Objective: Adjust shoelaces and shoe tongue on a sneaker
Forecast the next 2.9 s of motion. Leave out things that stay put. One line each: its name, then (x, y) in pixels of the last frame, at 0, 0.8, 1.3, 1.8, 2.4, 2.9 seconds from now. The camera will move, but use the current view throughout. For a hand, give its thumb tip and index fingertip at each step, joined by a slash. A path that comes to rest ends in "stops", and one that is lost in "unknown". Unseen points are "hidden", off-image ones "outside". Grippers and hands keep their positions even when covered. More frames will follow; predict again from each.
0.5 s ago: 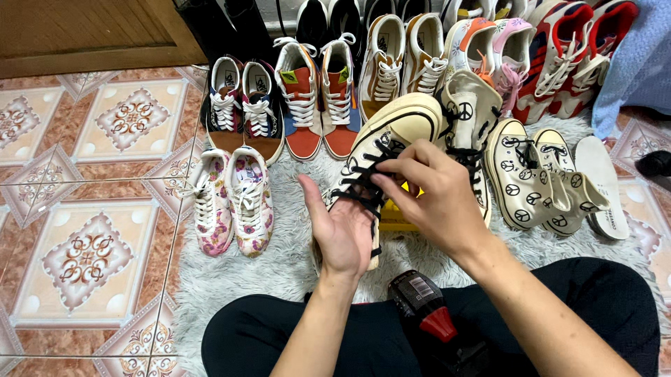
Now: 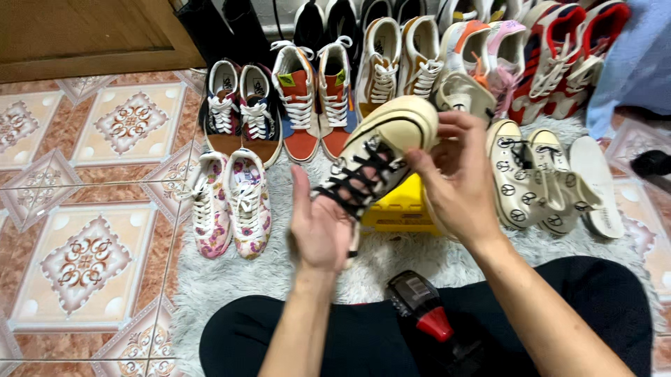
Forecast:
cream peace-sign high-top sneaker with black laces: (369, 168) (363, 223) (375, 221) (383, 218) (399, 222) (408, 223)
left hand: (286, 170)/(375, 163) (362, 209)/(350, 173) (364, 174)/(363, 168) (375, 179)/(373, 162) (400, 187)/(406, 180) (402, 185)/(394, 189)
right hand: (409, 148)/(440, 112) (393, 288)/(384, 226) (406, 281)/(397, 226) (412, 266)/(410, 221) (423, 264)/(411, 236) (428, 279)/(422, 246)

